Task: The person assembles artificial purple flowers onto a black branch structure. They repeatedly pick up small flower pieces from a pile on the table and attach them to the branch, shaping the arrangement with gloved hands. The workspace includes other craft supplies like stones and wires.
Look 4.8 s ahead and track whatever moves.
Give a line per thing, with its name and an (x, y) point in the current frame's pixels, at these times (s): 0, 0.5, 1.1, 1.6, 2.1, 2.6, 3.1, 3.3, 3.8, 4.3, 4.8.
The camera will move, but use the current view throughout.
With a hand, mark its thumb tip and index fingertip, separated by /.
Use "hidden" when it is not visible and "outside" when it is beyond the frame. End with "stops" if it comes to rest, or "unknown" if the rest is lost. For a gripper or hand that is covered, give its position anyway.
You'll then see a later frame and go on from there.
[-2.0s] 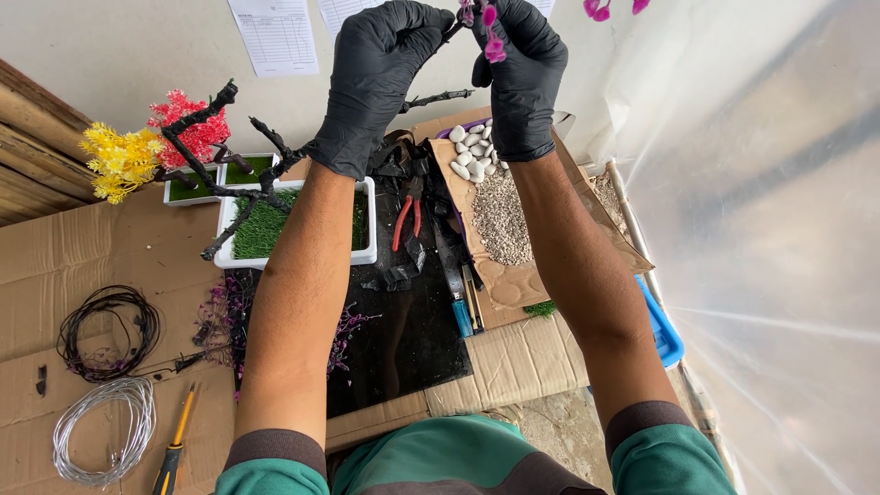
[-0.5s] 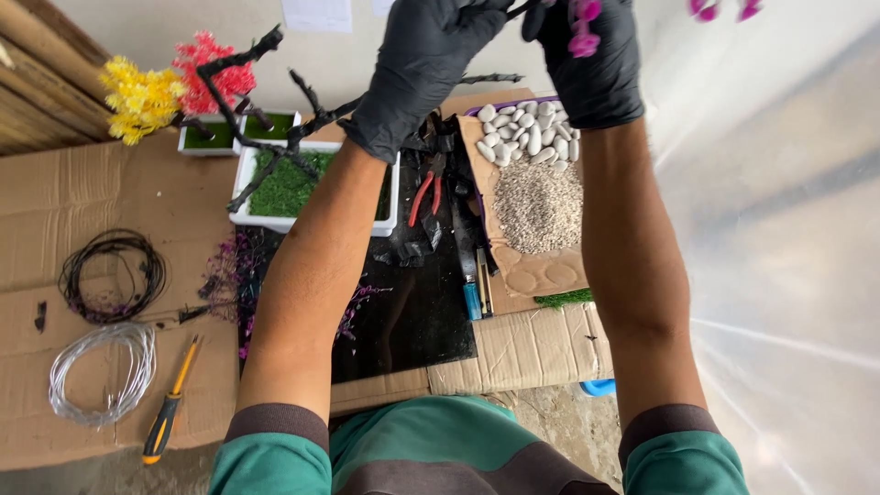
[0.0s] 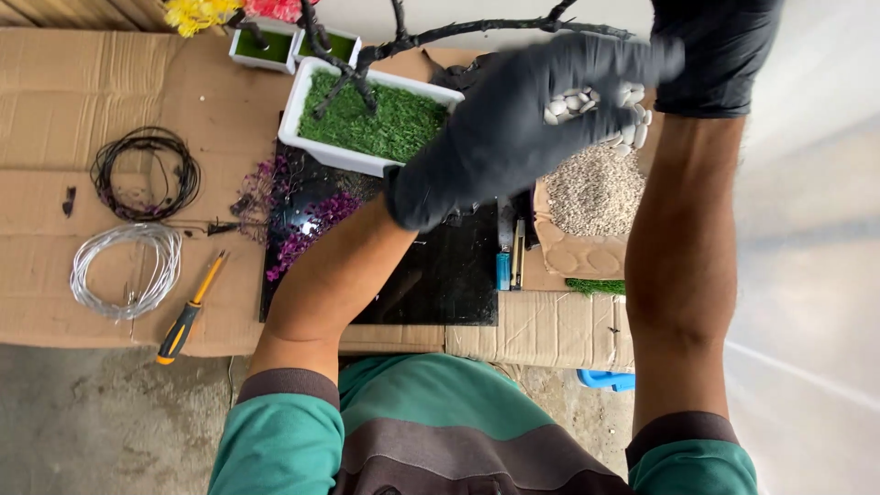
purple flower sprig: hidden hidden hidden (349, 221) (381, 199) (363, 244) (404, 214) (414, 218) (426, 271) (526, 190) (589, 219)
left hand: (632, 127)/(646, 75) (443, 346)/(452, 331) (371, 327)/(376, 308) (364, 282)/(340, 249) (362, 281)/(346, 253) (348, 257)/(317, 209) (356, 242)/(342, 217) (367, 264)/(339, 208) (433, 257)/(432, 232) (505, 224)/(498, 207) (543, 240)/(532, 226)

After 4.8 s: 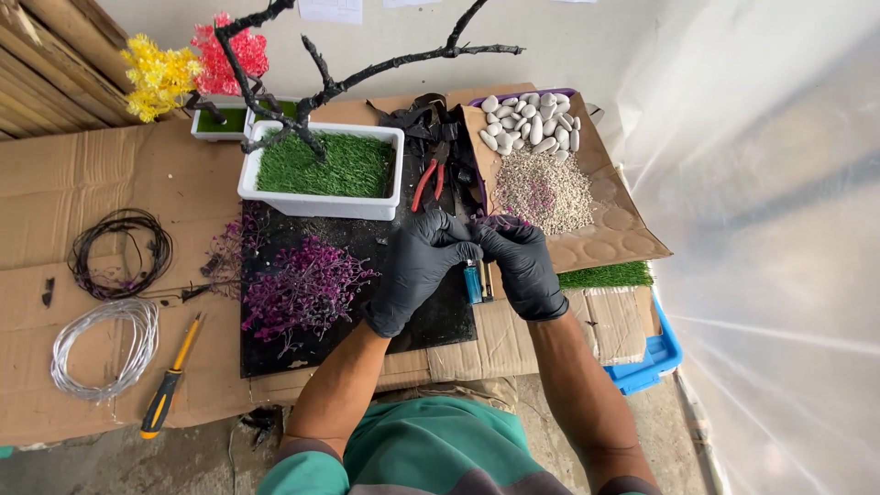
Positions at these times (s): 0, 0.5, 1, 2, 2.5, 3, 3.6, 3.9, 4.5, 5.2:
black artificial branch: (385, 65) (385, 65) (385, 65) (443, 71) (434, 77) (421, 90) (392, 102) (384, 108) stops
purple flower sprig: (520, 206) (554, 177) (585, 155) outside outside outside outside outside outside outside
left hand: (482, 233)/(470, 222) (494, 218)/(489, 206) (512, 191)/(518, 184) outside outside outside outside outside outside (428, 26)/(429, 4)
right hand: (469, 225)/(471, 232) (498, 194)/(495, 204) (514, 174)/(518, 183) outside outside outside outside outside outside outside

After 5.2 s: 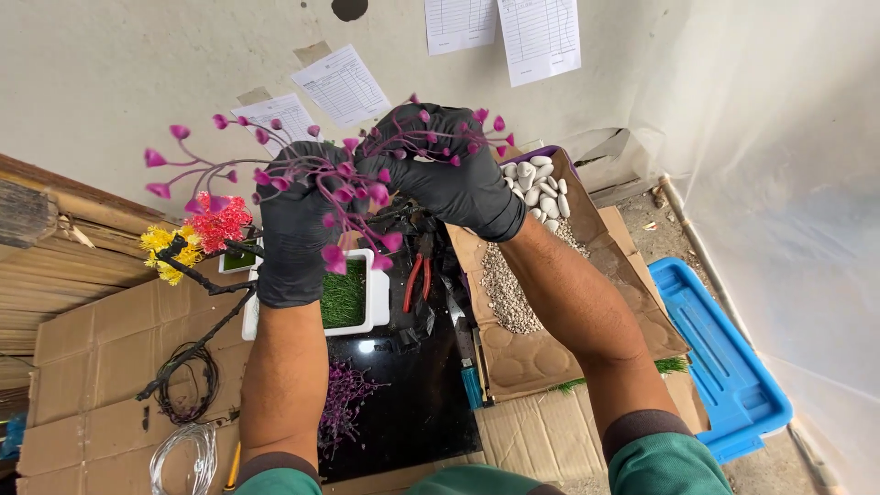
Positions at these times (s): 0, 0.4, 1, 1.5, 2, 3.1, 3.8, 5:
black artificial branch: (351, 227) (359, 223) (273, 249) (294, 238) (291, 241) (282, 241) (255, 264) (255, 269)
purple flower sprig: (213, 162) (254, 155) (268, 160) (350, 174) (368, 177) (324, 200) (317, 183) (306, 193)
purple flower sprig: (447, 135) (450, 136) (457, 132) (514, 124) (523, 140) (483, 129) (384, 176) (371, 212)
left hand: (326, 185)/(323, 164) (376, 203)/(360, 202) (353, 164)/(362, 172) (372, 166)/(370, 153) (374, 166)/(374, 174) (343, 165)/(337, 142) (337, 181)/(329, 159) (335, 178)/(328, 165)
right hand: (372, 161)/(372, 140) (404, 147)/(388, 124) (373, 143)/(365, 110) (497, 169)/(492, 147) (522, 165)/(518, 147) (479, 131)/(475, 121) (471, 214)/(478, 183) (514, 327)/(521, 306)

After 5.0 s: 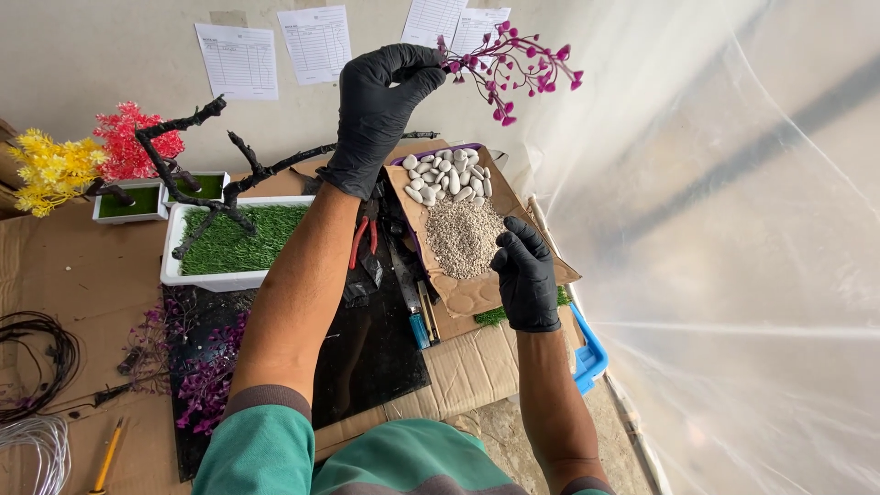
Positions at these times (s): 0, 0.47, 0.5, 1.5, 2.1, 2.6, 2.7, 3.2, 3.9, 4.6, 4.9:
black artificial branch: (314, 151) (307, 156) (306, 156) (307, 155) (228, 228) stops
purple flower sprig: hidden hidden hidden hidden hidden hidden hidden (291, 355) (343, 340) (342, 290) (341, 292)
left hand: (443, 71)/(440, 59) (446, 74)/(443, 61) (446, 73)/(444, 60) (446, 71)/(446, 59) (416, 138)/(389, 79) (329, 391)/(324, 368) (310, 414)/(306, 395) (282, 406)/(266, 390) (292, 361)/(263, 346) (281, 355)/(242, 335) (317, 368)/(298, 348)
right hand: (505, 238)/(509, 223) (499, 262)/(499, 248) (499, 264)/(498, 249) (502, 271)/(501, 258) (486, 286)/(485, 272) (361, 349)/(363, 335) (347, 353)/(348, 342) (323, 346)/(321, 339) (389, 336)/(389, 335) (359, 317)/(361, 321) (355, 333)/(354, 333)

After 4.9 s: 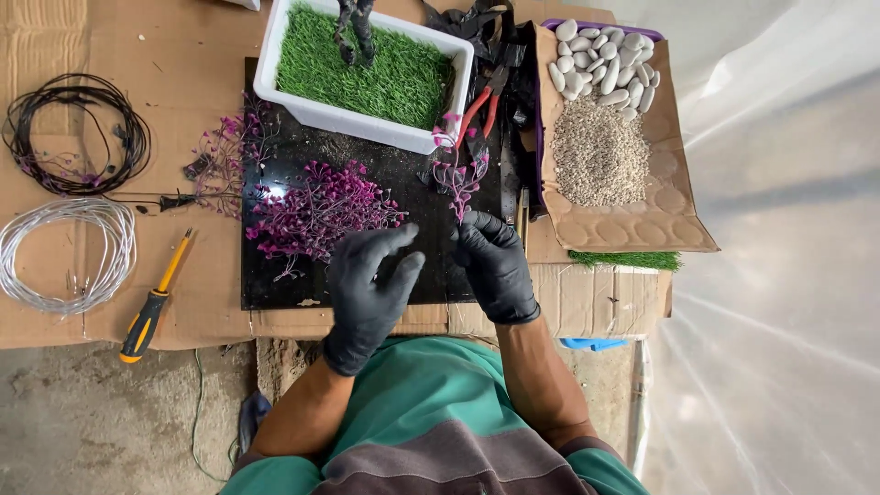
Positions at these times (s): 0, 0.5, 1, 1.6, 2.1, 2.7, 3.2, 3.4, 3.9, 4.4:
black artificial branch: (357, 25) (357, 25) (357, 25) (357, 25) (357, 25) outside outside outside outside outside
purple flower sprig: (458, 168) (436, 163) (466, 153) (544, 123) outside outside outside outside outside outside
left hand: (424, 251)/(410, 221) (466, 210)/(464, 206) (508, 213)/(515, 220) (573, 193)/(565, 173) outside outside outside outside outside outside
right hand: (460, 221)/(458, 221) (483, 225)/(488, 221) (498, 220)/(498, 220) (548, 190)/(542, 189) (704, 28)/(702, 28) outside outside outside outside outside

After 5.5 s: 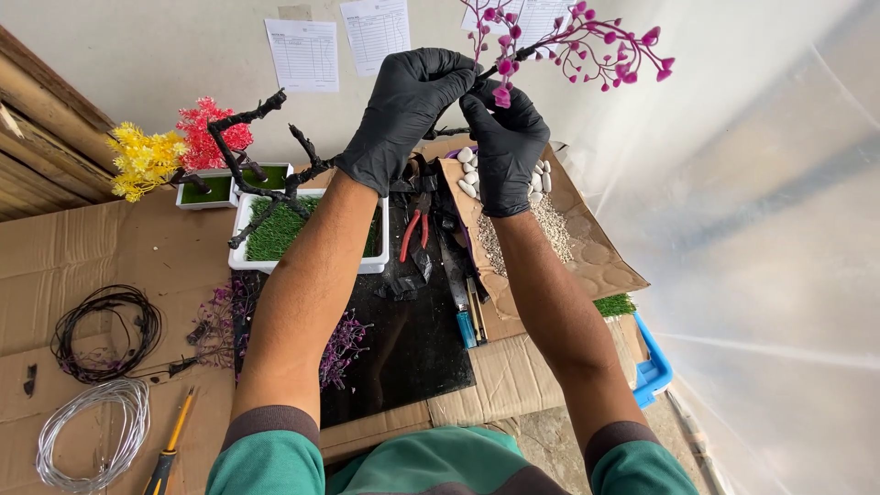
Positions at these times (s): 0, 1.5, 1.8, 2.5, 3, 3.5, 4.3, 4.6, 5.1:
black artificial branch: (429, 133) (311, 180) stops
purple flower sprig: hidden hidden (315, 347) (336, 318) (334, 349) (394, 327) (346, 319) (343, 332) (340, 350)
left hand: (473, 76)/(476, 64) (318, 392)/(305, 383) (299, 362)/(265, 347) (298, 360)/(271, 358) (303, 349)/(291, 336) (268, 344)/(252, 329) (326, 339)/(312, 332) (304, 348)/(303, 325) (323, 342)/(324, 333)
right hand: (468, 98)/(478, 88) (324, 338)/(328, 323) (324, 342)/(318, 333) (343, 315)/(343, 301) (340, 343)/(341, 326) (407, 330)/(409, 329) (366, 312)/(369, 314) (368, 332)/(369, 331) (348, 369)/(357, 330)

